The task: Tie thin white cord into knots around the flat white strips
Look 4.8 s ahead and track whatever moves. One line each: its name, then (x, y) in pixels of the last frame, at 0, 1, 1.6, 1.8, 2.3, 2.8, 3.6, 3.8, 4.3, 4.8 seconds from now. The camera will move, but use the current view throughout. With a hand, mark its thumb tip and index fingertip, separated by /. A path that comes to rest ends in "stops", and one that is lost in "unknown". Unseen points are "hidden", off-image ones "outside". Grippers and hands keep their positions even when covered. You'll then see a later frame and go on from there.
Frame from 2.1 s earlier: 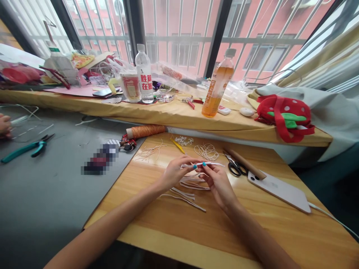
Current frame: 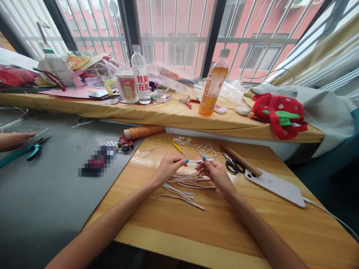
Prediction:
flat white strip with thin cord: (197, 161) (198, 165) (198, 163) (198, 161) (197, 160) (194, 162) (190, 167) (190, 168) (191, 168) (191, 171)
left hand: (187, 161)/(187, 167) (193, 166)/(188, 179) (187, 164)/(188, 172) (185, 162)/(186, 168) (180, 158)/(184, 165) (185, 156)/(184, 160) (188, 157)/(192, 159) (188, 157)/(192, 158) (187, 155)/(190, 156) (185, 154)/(191, 156)
right hand: (203, 159)/(198, 165) (200, 162)/(191, 161) (203, 158)/(202, 168) (205, 158)/(203, 162) (206, 157)/(204, 160) (200, 165)/(199, 153) (190, 172)/(187, 172) (190, 174)/(186, 166) (194, 166)/(188, 175) (192, 171)/(187, 176)

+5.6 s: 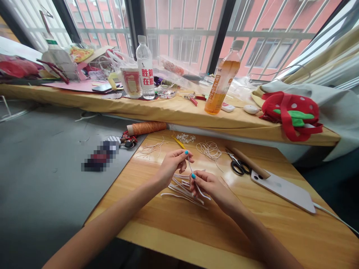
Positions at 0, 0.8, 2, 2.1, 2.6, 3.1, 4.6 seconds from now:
flat white strip with thin cord: (192, 172) (205, 171) (202, 171) (201, 170) (201, 170) (201, 169) (195, 169)
left hand: (189, 152)/(192, 156) (195, 179)/(203, 172) (198, 169)/(201, 170) (198, 167)/(199, 169) (199, 170)/(201, 172) (198, 165)/(199, 164) (197, 165)/(200, 161)
right hand: (191, 175)/(192, 185) (206, 163)/(199, 165) (201, 165)/(199, 162) (202, 165)/(199, 163) (203, 165)/(202, 164) (202, 164)/(200, 164) (193, 173)/(188, 174)

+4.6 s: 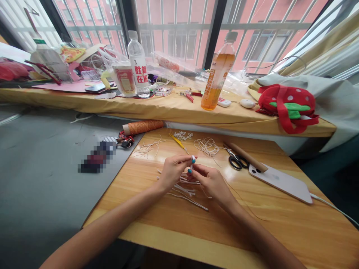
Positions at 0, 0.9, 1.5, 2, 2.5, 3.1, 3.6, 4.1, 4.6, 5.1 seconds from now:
flat white strip with thin cord: (192, 166) (193, 167) (193, 158) (192, 162) (192, 163) (191, 163) (192, 163) (192, 162) (192, 160) (194, 163)
left hand: (194, 161)/(197, 158) (190, 153)/(188, 155) (186, 151)/(187, 152) (186, 151)/(187, 153) (191, 159)/(191, 166) (191, 159)/(193, 159) (193, 160)/(193, 161) (194, 159)/(195, 160) (189, 153)/(188, 155) (195, 160)/(193, 164)
right hand: (190, 170)/(185, 171) (195, 171)/(189, 170) (198, 163)/(192, 161) (194, 166)/(192, 172) (194, 167)/(190, 172) (193, 169)/(189, 175) (193, 169)/(190, 177) (194, 167)/(189, 173) (199, 161)/(186, 177) (194, 166)/(194, 174)

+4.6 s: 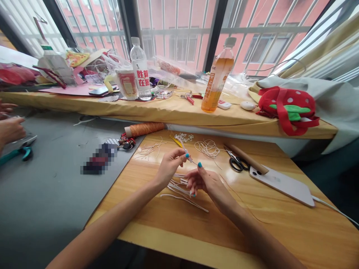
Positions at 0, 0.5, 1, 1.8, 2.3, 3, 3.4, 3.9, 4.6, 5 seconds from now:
flat white strip with thin cord: (193, 162) (195, 165) (198, 164) (199, 164) (200, 161) (203, 162) (201, 162) (199, 160) (203, 160) (202, 159)
left hand: (190, 155)/(189, 157) (195, 162)/(194, 166) (198, 169)/(200, 171) (192, 168)/(202, 170) (191, 168)/(201, 161) (197, 165)/(196, 165) (195, 164)/(193, 165) (191, 163)/(190, 165) (195, 166)/(199, 162) (191, 164)/(198, 166)
right hand: (199, 163)/(187, 179) (194, 168)/(195, 176) (197, 168)/(196, 173) (197, 165)/(195, 168) (202, 161)/(200, 165) (200, 163)/(200, 163) (201, 161)/(199, 162) (201, 164)/(198, 158) (204, 162)/(201, 160) (202, 161)/(198, 161)

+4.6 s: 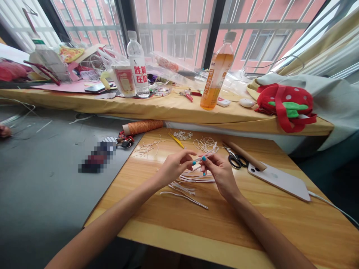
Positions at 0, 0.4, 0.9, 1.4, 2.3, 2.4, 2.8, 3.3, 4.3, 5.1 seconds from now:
flat white strip with thin cord: (203, 158) (202, 156) (201, 159) (200, 160) (194, 160) (194, 161) (192, 161) (193, 164) (194, 157) (192, 157)
left hand: (194, 163)/(198, 159) (191, 161)/(198, 163) (197, 168)/(197, 168) (187, 166)/(194, 165) (193, 159)/(194, 158) (194, 160)/(194, 161) (191, 160)/(192, 160) (192, 161)/(193, 161) (191, 156)/(192, 158) (193, 159)/(193, 160)
right hand: (204, 159)/(200, 158) (202, 158)/(198, 158) (203, 159)/(200, 158) (201, 158)/(201, 160) (193, 165)/(192, 172) (193, 166)/(192, 174) (191, 169)/(191, 176) (191, 171)/(190, 176) (200, 164)/(194, 159) (197, 166)/(191, 158)

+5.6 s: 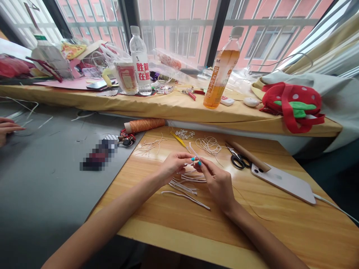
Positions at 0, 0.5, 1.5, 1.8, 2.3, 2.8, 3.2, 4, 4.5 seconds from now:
flat white strip with thin cord: (196, 158) (197, 156) (199, 158) (204, 158) (203, 158) (205, 157) (204, 157) (202, 155) (198, 157)
left hand: (196, 161)/(198, 160) (196, 161)/(197, 160) (195, 157)/(195, 162) (198, 162)/(199, 160) (196, 162)/(201, 159) (196, 160)/(199, 159) (196, 158)/(199, 157) (192, 154)/(194, 155) (192, 152)/(196, 158)
right hand: (202, 165)/(196, 157) (200, 162)/(193, 158) (198, 164)/(195, 164) (202, 160)/(202, 158) (204, 159)/(202, 158) (206, 157)/(203, 155) (207, 156)/(202, 156) (209, 155)/(230, 130) (203, 159)/(203, 170)

